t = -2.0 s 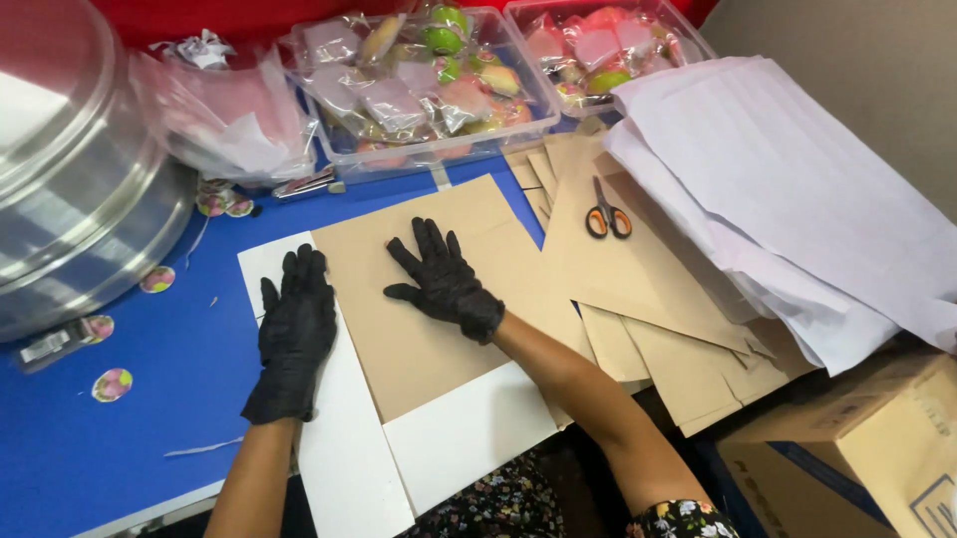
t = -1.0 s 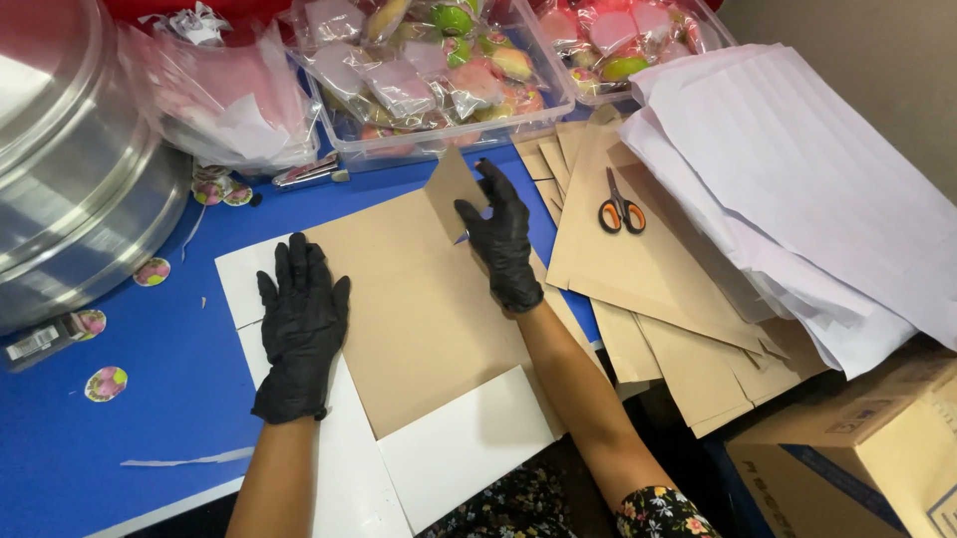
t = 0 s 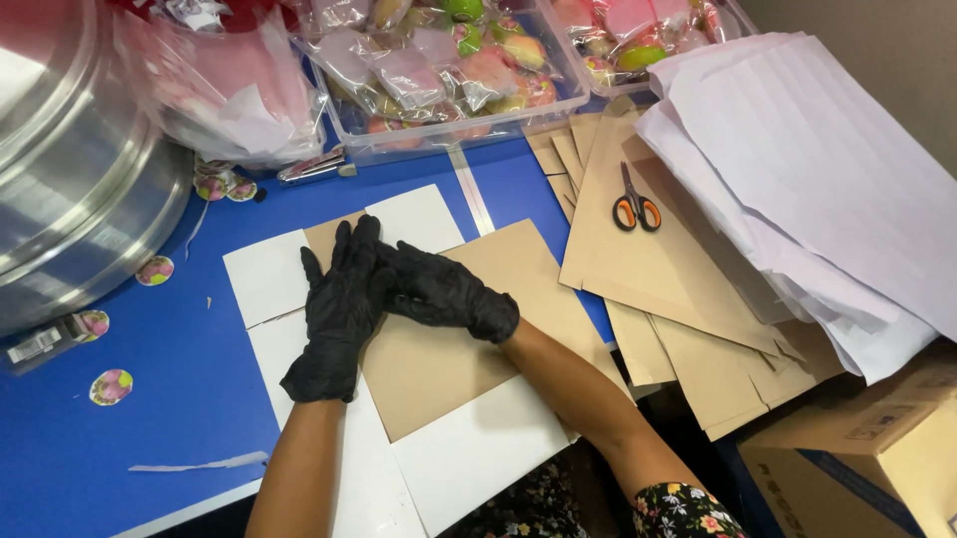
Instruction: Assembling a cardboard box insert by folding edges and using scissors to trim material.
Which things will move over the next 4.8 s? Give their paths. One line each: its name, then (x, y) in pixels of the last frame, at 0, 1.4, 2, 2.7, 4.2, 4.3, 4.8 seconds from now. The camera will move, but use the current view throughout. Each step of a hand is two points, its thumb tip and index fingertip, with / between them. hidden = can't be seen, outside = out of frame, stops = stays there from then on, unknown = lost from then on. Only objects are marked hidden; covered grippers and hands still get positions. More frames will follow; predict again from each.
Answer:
white and brown cardboard box blank: (431, 351) (435, 340) (426, 337) (437, 340) (400, 333) (399, 337) (388, 340)
left hand: (400, 268)/(383, 222) (293, 273)/(243, 217) (285, 253)/(254, 213) (333, 284)/(279, 201) (321, 303)/(328, 255) (330, 323)/(338, 257) (397, 278)/(366, 231)
right hand: (387, 297)/(372, 266) (411, 231)/(398, 184) (426, 222)/(424, 193) (426, 244)/(393, 216) (434, 274)/(390, 252) (420, 310)/(387, 258) (399, 323)/(383, 261)

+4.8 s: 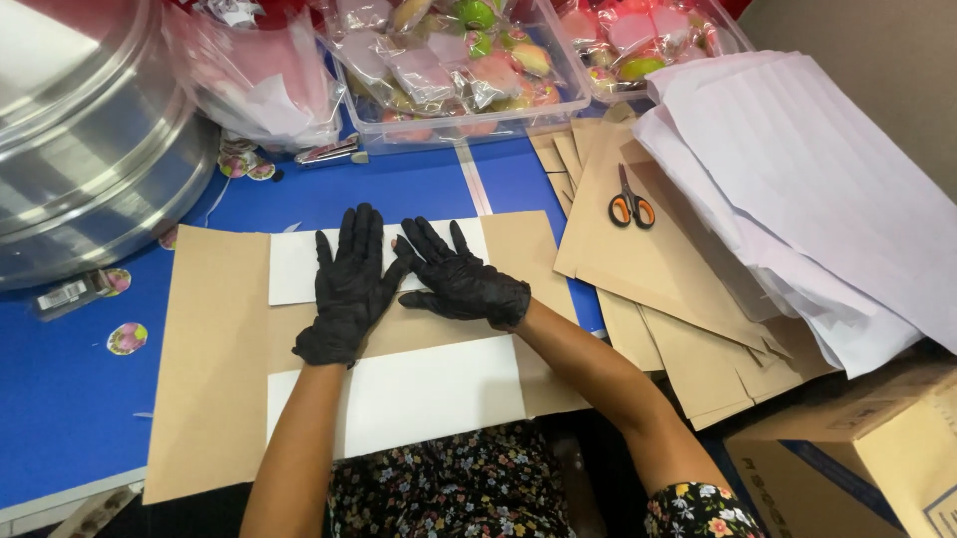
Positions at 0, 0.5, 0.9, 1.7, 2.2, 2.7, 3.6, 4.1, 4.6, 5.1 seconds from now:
left hand: (405, 262)/(379, 218) (380, 253)/(373, 212) (320, 244)/(287, 206) (392, 244)/(378, 202) (404, 241)/(393, 200) (375, 236)/(357, 193) (325, 236)/(291, 201) (339, 237)/(314, 200) (330, 237)/(302, 197) (321, 238)/(299, 201)
right hand: (405, 303)/(393, 244) (386, 267)/(389, 210) (400, 233)/(423, 186) (390, 246)/(393, 203) (392, 242)/(395, 198) (407, 226)/(423, 183) (433, 205)/(452, 168) stops

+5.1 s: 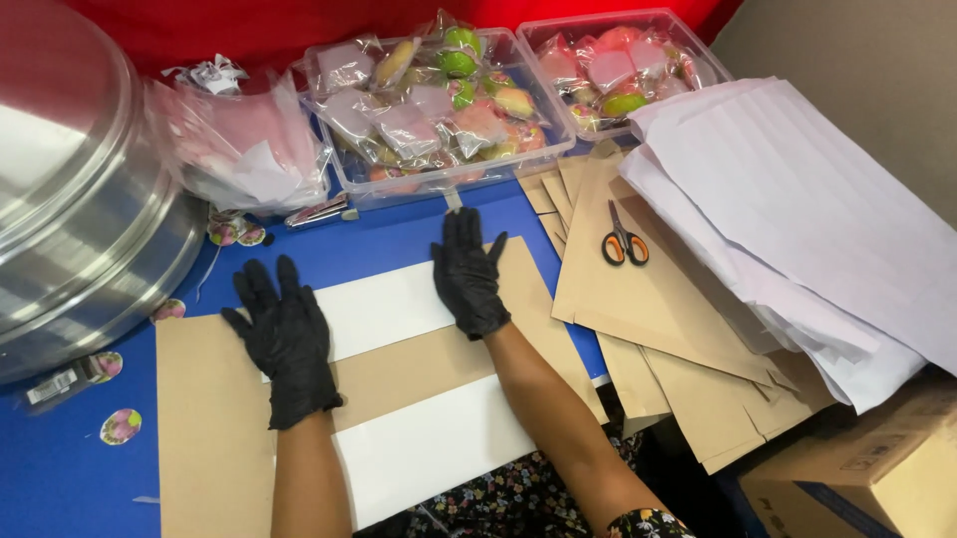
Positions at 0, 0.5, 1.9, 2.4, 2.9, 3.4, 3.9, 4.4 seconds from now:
white and brown cardboard box blank: (392, 372) (387, 377) (385, 380) (382, 380) (379, 371) (363, 392) (353, 410) (369, 386)
left hand: (312, 294)/(288, 258) (339, 292)/(323, 252) (385, 290)/(370, 249) (332, 294)/(315, 249) (312, 304)/(295, 265) (348, 305)/(342, 264) (423, 336)/(408, 275) (409, 310)/(379, 251)
right hand: (431, 250)/(442, 214) (415, 260)/(429, 224) (379, 281)/(381, 242) (390, 266)/(395, 227) (408, 254)/(426, 218) (389, 265)/(399, 214) (434, 253)/(452, 216) (400, 233)/(390, 186)

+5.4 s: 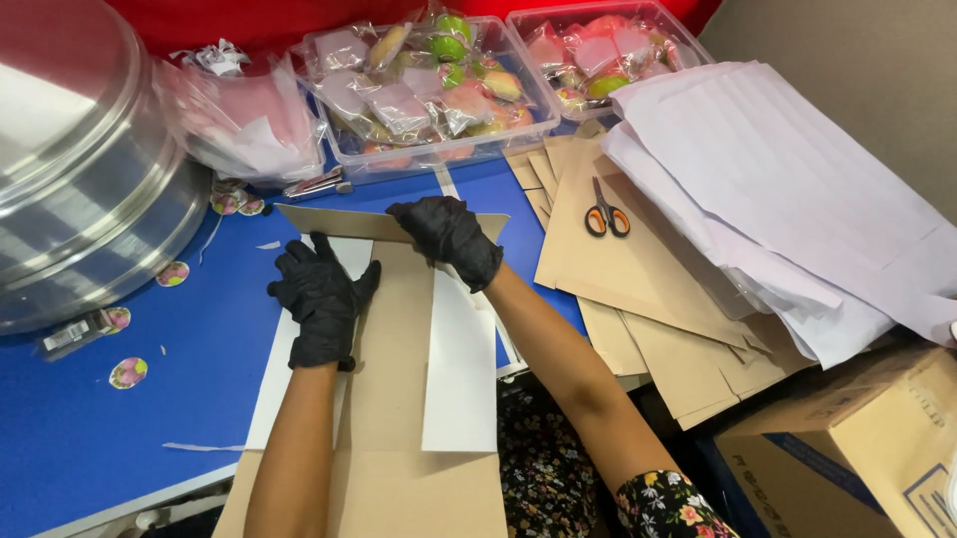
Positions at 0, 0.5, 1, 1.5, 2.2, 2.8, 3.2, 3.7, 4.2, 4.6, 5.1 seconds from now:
white and brown cardboard box blank: (384, 344) (384, 351) (410, 352) (412, 350) (415, 345) (417, 345) (418, 332) (416, 333) (424, 332) stops
left hand: (369, 266)/(317, 235) (367, 266)/(324, 240) (277, 270)/(263, 247) (372, 263)/(355, 226) (393, 248)/(377, 213) (386, 249)/(374, 210) (382, 237)/(364, 205) (332, 245)/(306, 211) (344, 240)/(322, 208) (406, 246)/(392, 209) (346, 248)/(320, 213)
right hand: (405, 232)/(406, 217) (400, 280)/(396, 265) (396, 324)/(385, 273) (371, 274)/(381, 231) (391, 239)/(406, 205) (389, 235)/(402, 194) (376, 236)/(372, 196) (432, 216)/(448, 181) (428, 214)/(443, 179) (405, 227)/(417, 189) (447, 218)/(466, 183)

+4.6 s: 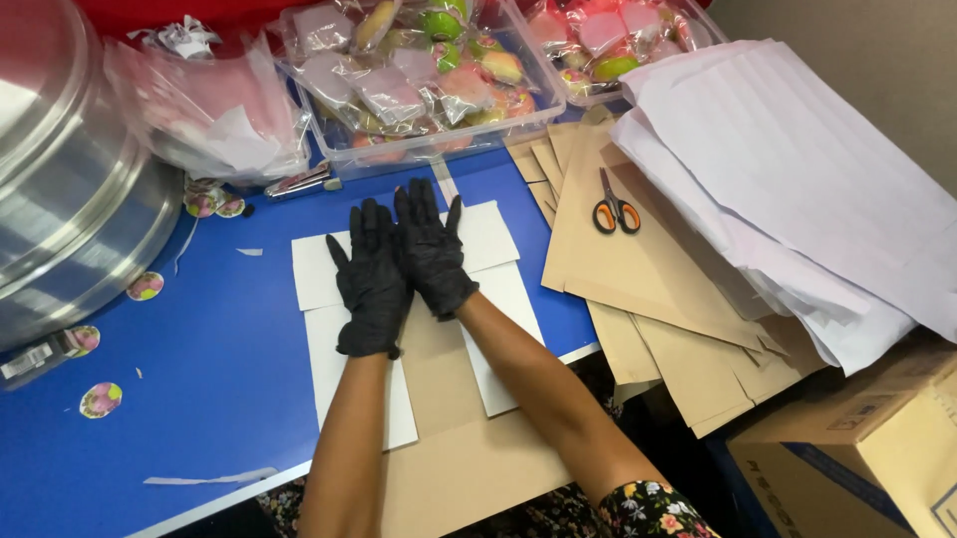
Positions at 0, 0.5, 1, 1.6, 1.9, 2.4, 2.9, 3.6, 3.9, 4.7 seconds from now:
white and brown cardboard box blank: (425, 335) (424, 334) (426, 334) (426, 334) (424, 334) (425, 330) (424, 336) (424, 337) (416, 327) (400, 311)
left hand: (396, 247)/(380, 208) (331, 251)/(302, 213) (340, 257)/(317, 219) (348, 263)/(327, 224) (382, 270)/(384, 232) (380, 264)/(382, 227) (383, 272)/(403, 243) (382, 282)/(398, 251) (339, 257)/(366, 236) (382, 265)/(378, 234)
right hand: (394, 227)/(406, 185) (439, 217)/(459, 178) (442, 221)/(459, 190) (423, 234)/(445, 201) (397, 264)/(395, 225) (456, 530)/(372, 429) (451, 474)/(411, 440) (414, 450)/(379, 427) (398, 402)/(379, 369) (386, 249)/(388, 212)

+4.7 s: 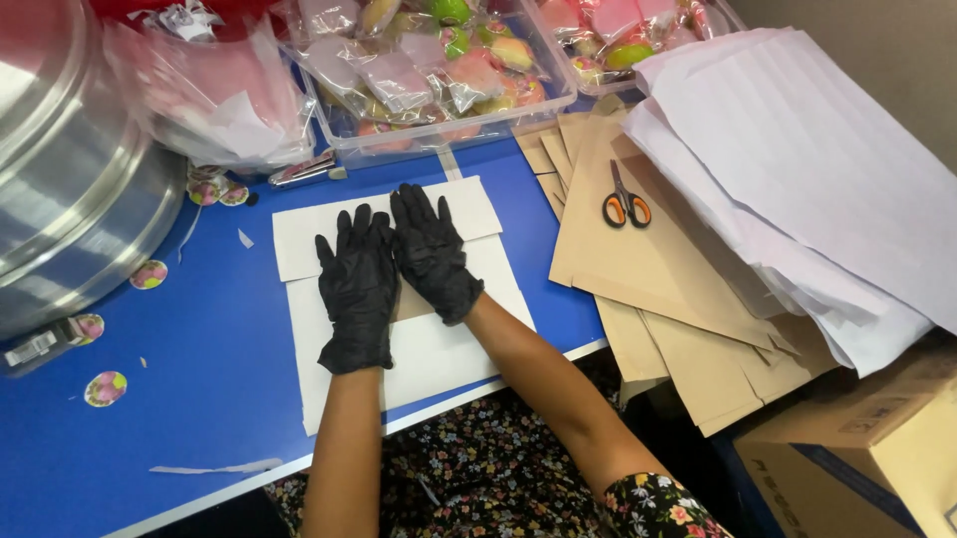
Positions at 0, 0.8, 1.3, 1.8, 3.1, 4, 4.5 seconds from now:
white and brown cardboard box blank: (404, 296) (406, 284) (408, 285) (415, 274) (406, 277) (416, 275) (421, 277)
left hand: (386, 249)/(382, 218) (346, 227)/(329, 191) (394, 224)/(371, 193) (353, 224)/(329, 187) (388, 242)/(377, 207) (389, 242)/(376, 205) (380, 240)/(359, 206)
right hand: (390, 233)/(392, 195) (399, 216)/(405, 181) (397, 221)/(402, 187) (420, 196)/(426, 163) (395, 240)/(393, 205) (379, 244)/(376, 207) (415, 206)/(420, 173)

